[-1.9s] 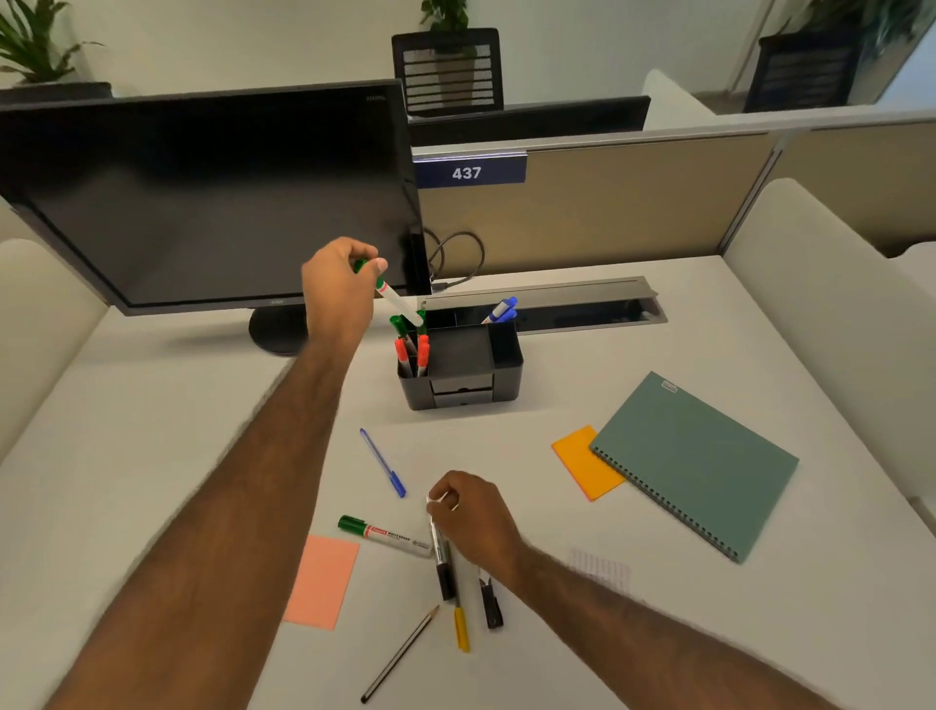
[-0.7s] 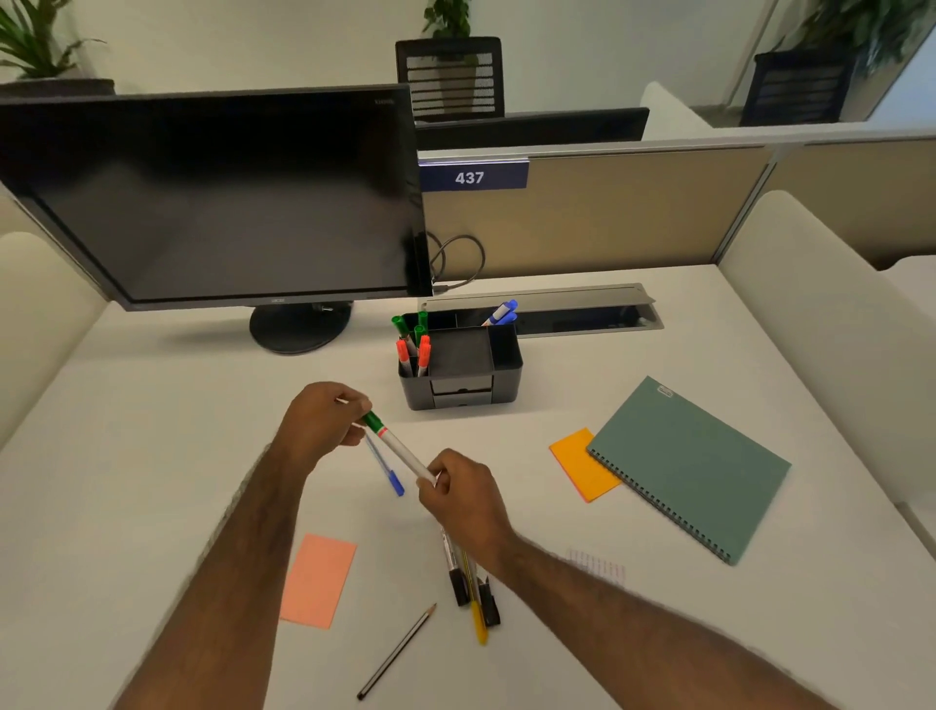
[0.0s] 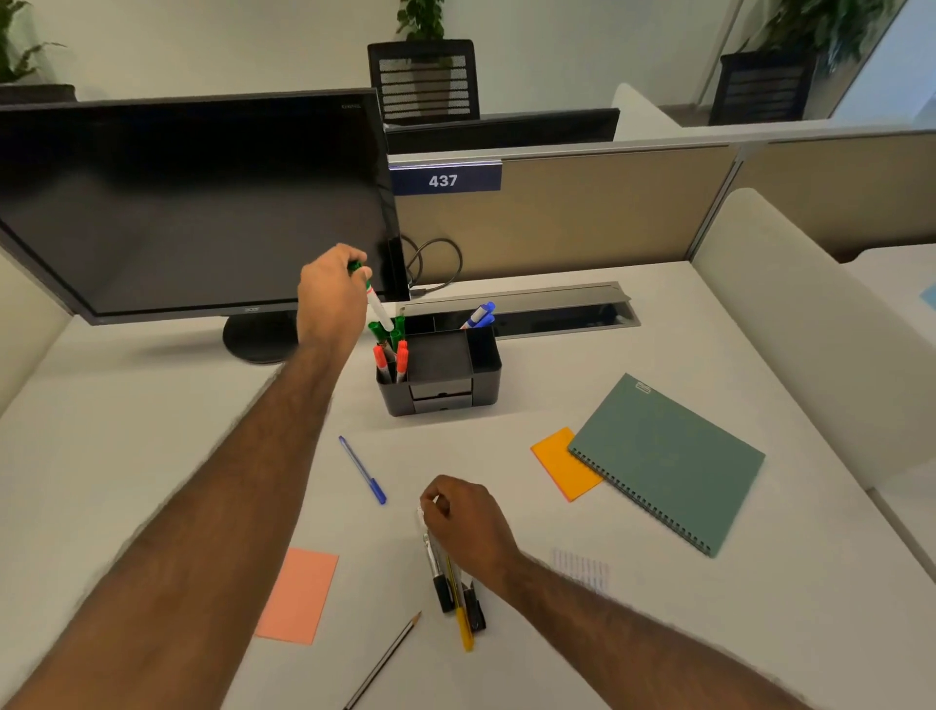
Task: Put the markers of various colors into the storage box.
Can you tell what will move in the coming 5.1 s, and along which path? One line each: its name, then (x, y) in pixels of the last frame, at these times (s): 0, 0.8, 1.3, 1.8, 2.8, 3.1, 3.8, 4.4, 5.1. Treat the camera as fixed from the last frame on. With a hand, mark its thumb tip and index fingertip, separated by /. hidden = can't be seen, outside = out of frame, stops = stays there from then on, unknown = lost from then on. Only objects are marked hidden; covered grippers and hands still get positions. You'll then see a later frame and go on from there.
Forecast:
black-capped white marker: (469, 596) (469, 584) (457, 526) (430, 390) hidden hidden hidden hidden hidden
black-capped white marker: (434, 564) (434, 564) (434, 564) (434, 564) (434, 564) (427, 536) (438, 562) (441, 406) (414, 307)
left hand: (365, 265)/(362, 255) (394, 471)/(410, 457) (440, 500)/(436, 496) (401, 380)/(403, 383) (391, 328)/(396, 328) (368, 419)/(370, 413) (400, 479)/(408, 476) (435, 379)/(439, 368) (427, 291)/(421, 272)
right hand: (427, 501)/(424, 503) (461, 553)/(472, 545) (446, 515)/(459, 517) (462, 435)/(454, 460) (455, 543)/(453, 546) (434, 574)/(432, 567) (445, 583)/(435, 577) (442, 422)/(451, 404) (471, 518)/(466, 520)

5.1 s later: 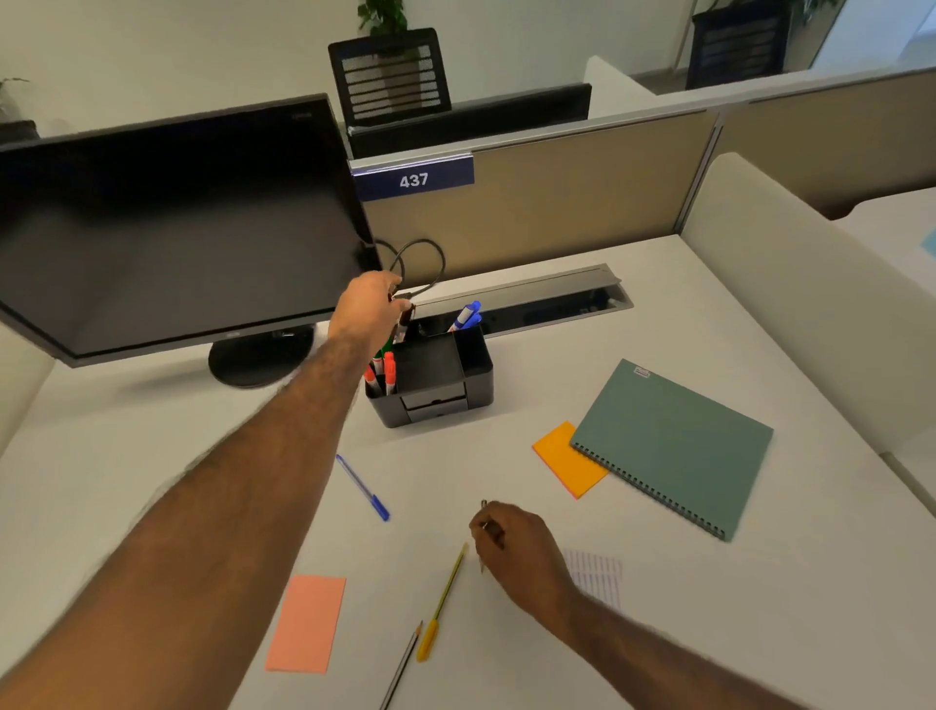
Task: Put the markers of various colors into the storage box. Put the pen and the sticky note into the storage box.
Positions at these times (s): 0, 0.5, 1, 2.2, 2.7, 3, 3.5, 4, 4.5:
black-capped white marker: (398, 315) (366, 326) stops
yellow pen: (442, 603) (434, 629) (420, 526) (387, 321) (393, 335) stops
blue ballpoint pen: (363, 487) (363, 487) (363, 487) (363, 487) (363, 487) (326, 515) (388, 473) (407, 303) (422, 331)
left hand: (407, 298)/(399, 280) (423, 464)/(436, 455) (412, 485)/(418, 482) (406, 312)/(406, 306) (356, 562)/(372, 548) (337, 579)/(353, 559) (403, 574)/(386, 532) (406, 568)/(385, 525) (389, 567)/(383, 526)
right hand: (475, 530)/(470, 532) (465, 609)/(458, 607) (442, 534)/(441, 529) (456, 539)/(453, 529) (427, 570)/(405, 552) (403, 533)/(383, 508) (419, 461)/(414, 462) (423, 284)/(414, 287) (472, 435)/(461, 436)

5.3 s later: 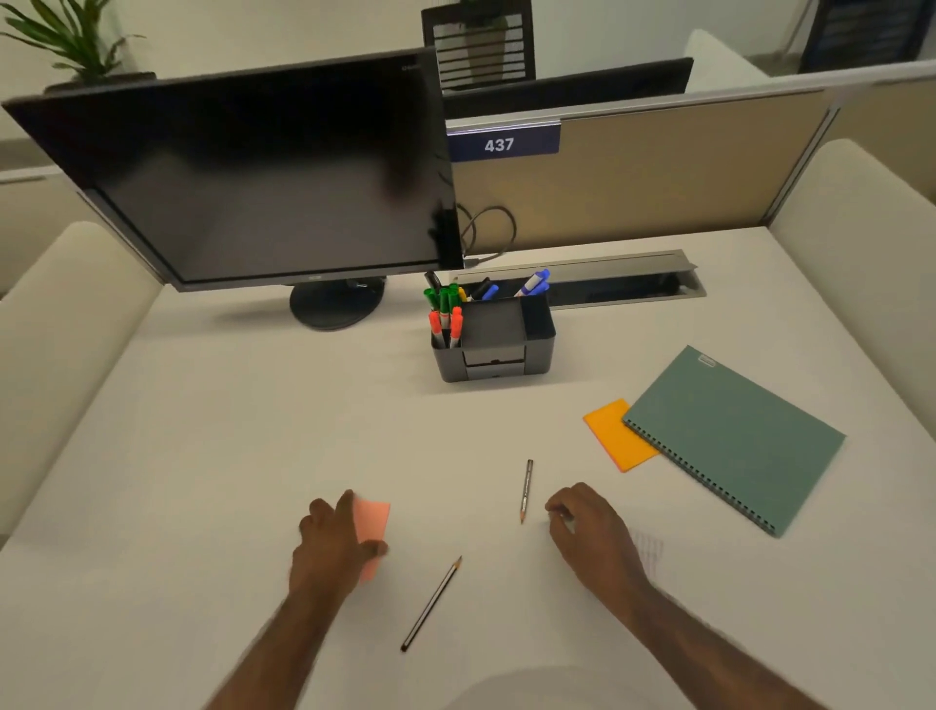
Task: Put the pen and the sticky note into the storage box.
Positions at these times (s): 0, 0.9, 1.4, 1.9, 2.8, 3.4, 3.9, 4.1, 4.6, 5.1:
pink sticky note pad: (367, 533) (469, 438) (554, 293) (547, 320) stops
white lined note paper: (646, 556) (646, 556) (646, 556) (646, 556) (614, 572) (559, 381) (546, 306) (540, 321) stops
orange sticky note pad: (619, 435) (619, 435) (619, 435) (619, 435) (619, 435) (619, 435) (619, 435) (619, 435) (620, 447) (616, 476)
left hand: (385, 545)/(350, 499) (454, 416)/(462, 412) (475, 460)/(456, 420) (473, 457)/(456, 420) (612, 562)/(599, 510) (533, 359)/(540, 336) (519, 337)/(521, 311) (514, 351)/(524, 331) (557, 456)/(571, 447) (578, 488)/(585, 468)
right hand: (556, 515)/(550, 514) (479, 424)/(480, 432) (564, 290)/(572, 297) (569, 333)/(573, 342) (620, 552)/(638, 544) (573, 363)/(578, 363) (559, 299)/(566, 300) (558, 309)/(567, 319) (594, 538)/(605, 497) (593, 524)/(604, 498)

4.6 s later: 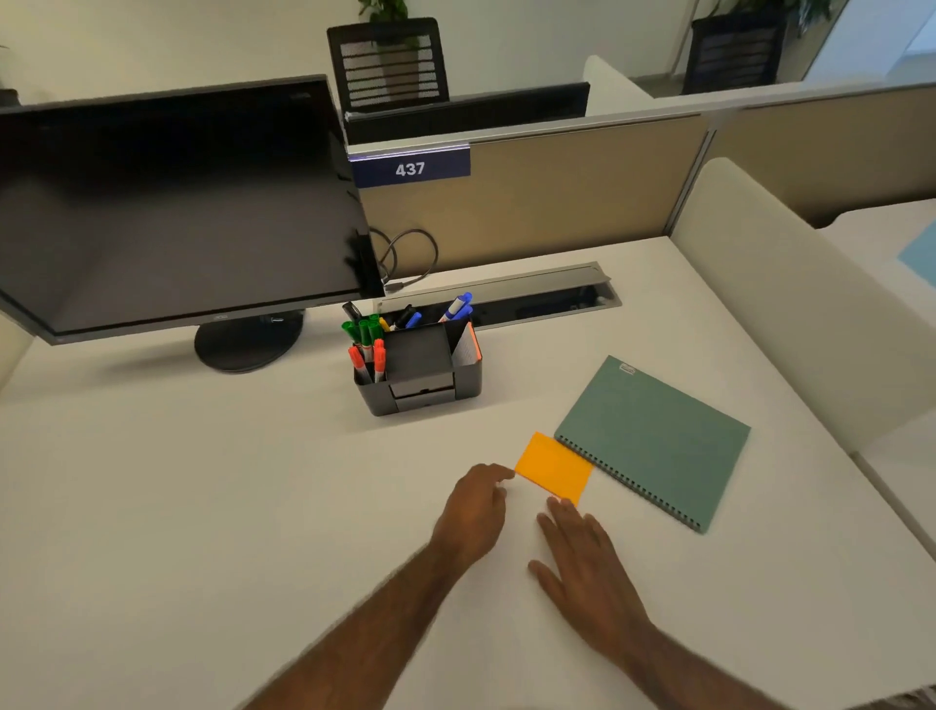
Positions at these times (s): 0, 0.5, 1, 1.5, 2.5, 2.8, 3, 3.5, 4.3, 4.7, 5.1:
orange sticky note pad: (554, 467) (552, 498) (553, 530) (544, 429) (472, 319) (471, 335) (468, 345) stops
short striped pencil: (466, 522) (466, 522) (466, 522) (466, 522) (466, 522) (466, 522) (466, 522) (457, 509) (479, 337) (415, 344) (405, 346)
long striped pencil: (379, 654) (379, 654) (379, 654) (379, 654) (379, 654) (379, 654) (379, 654) (378, 659) (430, 536) (425, 542) (426, 546)
left hand: (494, 483)/(508, 472) (518, 514)/(524, 492) (524, 552)/(527, 517) (434, 479)/(413, 445) (421, 490)/(395, 450) (420, 490)/(394, 451) (419, 491)/(395, 451) (392, 644)/(357, 651) (438, 546)/(431, 528) (418, 545)/(419, 543) (416, 549)/(419, 549)
right hand: (537, 564)/(546, 518) (535, 552)/(544, 521) (542, 549)/(583, 521) (543, 441)/(554, 423) (465, 332)/(480, 334) (461, 344)/(488, 348) (476, 409)/(484, 408) (459, 540)/(462, 508) (489, 338)/(488, 341) (490, 387)/(487, 395) (431, 343)/(424, 342)

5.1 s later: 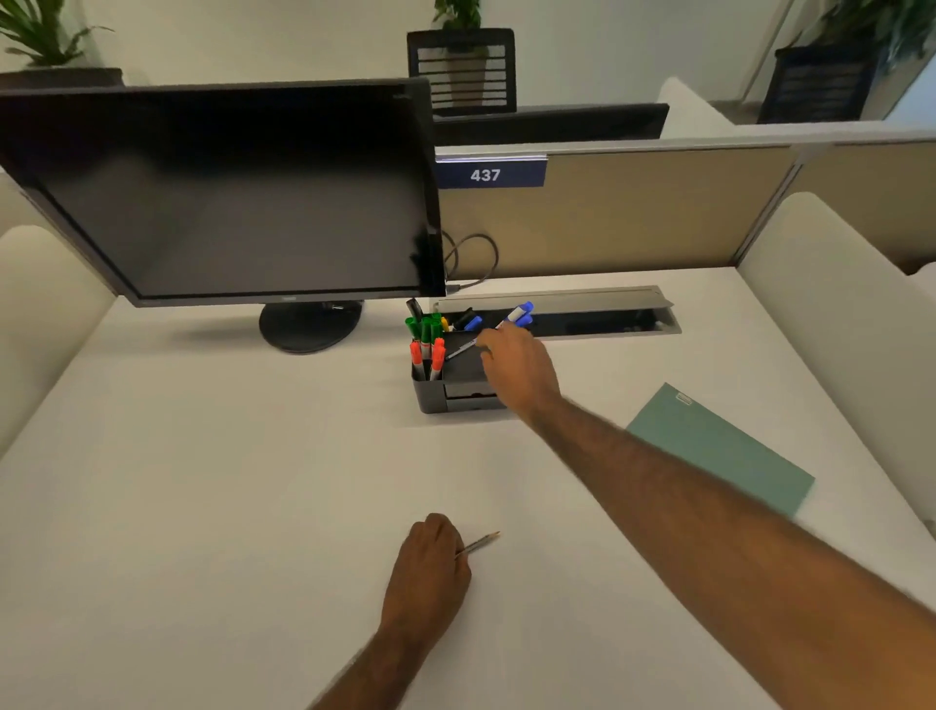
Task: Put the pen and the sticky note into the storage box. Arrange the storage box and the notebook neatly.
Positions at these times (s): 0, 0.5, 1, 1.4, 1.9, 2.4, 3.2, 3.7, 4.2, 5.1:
short striped pencil: (465, 348) (464, 346) (524, 336) hidden hidden hidden hidden hidden hidden hidden
long striped pencil: (467, 549) (466, 548) (465, 546) (464, 528) (511, 470) (533, 340) hidden hidden hidden hidden
black desk organizer box: (468, 372) (468, 372) (468, 372) (468, 372) (468, 372) (468, 372) (475, 366) (482, 365) (492, 369) (499, 368)
left hand: (456, 551)/(458, 551) (453, 548)/(455, 546) (457, 548)/(457, 546) (457, 539)/(459, 540) (500, 477)/(503, 464) (482, 508)/(458, 462) (453, 395)/(410, 358) (459, 393)/(419, 349) (473, 397)/(432, 353) (480, 398)/(436, 350)
right hand: (492, 348)/(484, 346) (485, 341)/(474, 337) (536, 332)/(530, 330) (536, 387)/(534, 389) (530, 465)/(527, 462) (547, 330)/(547, 331) (522, 380)/(534, 347) (524, 375)/(540, 349) (534, 382)/(551, 359) (539, 377)/(552, 356)

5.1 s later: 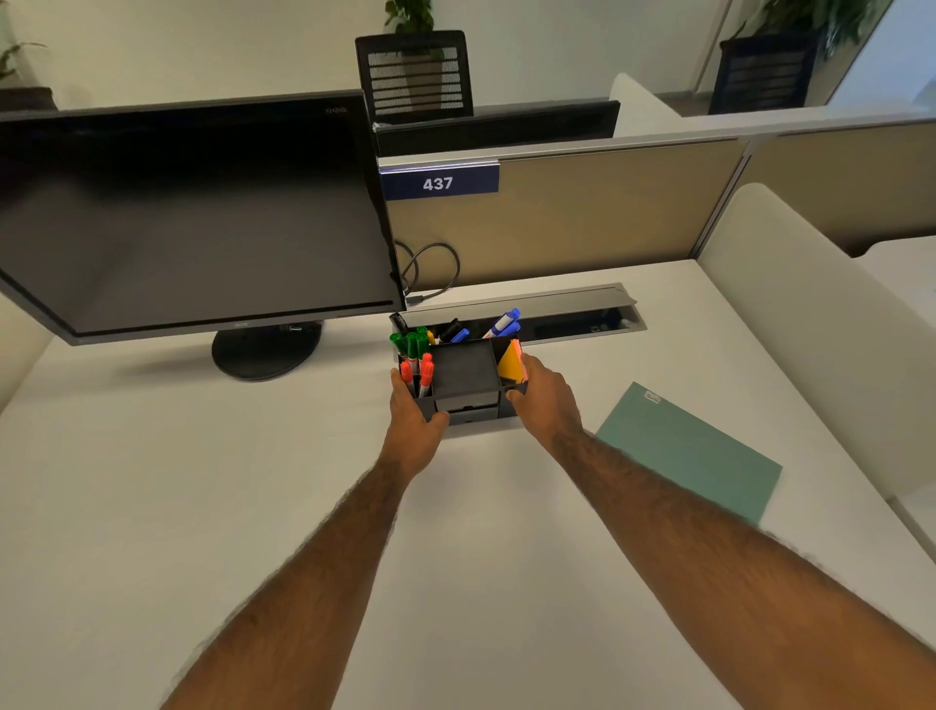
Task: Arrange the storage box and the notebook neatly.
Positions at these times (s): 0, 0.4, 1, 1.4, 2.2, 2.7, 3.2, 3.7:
green spiral-bound desk calendar: (689, 457) (689, 457) (689, 457) (707, 480) (762, 405) (746, 365) (754, 344) (746, 351)
left hand: (446, 415)/(398, 368) (432, 412)/(385, 376) (464, 530)/(452, 486) (619, 514)/(596, 498) (691, 354)/(663, 331) (703, 378)/(687, 345) (702, 353)/(686, 327) (660, 389)/(646, 350)
right hand: (505, 389)/(518, 366) (501, 396)/(522, 355) (622, 621)/(628, 586) (761, 542)/(780, 533) (872, 378)/(861, 420) (779, 415)/(778, 400) (778, 394)/(791, 380) (770, 407)/(795, 392)

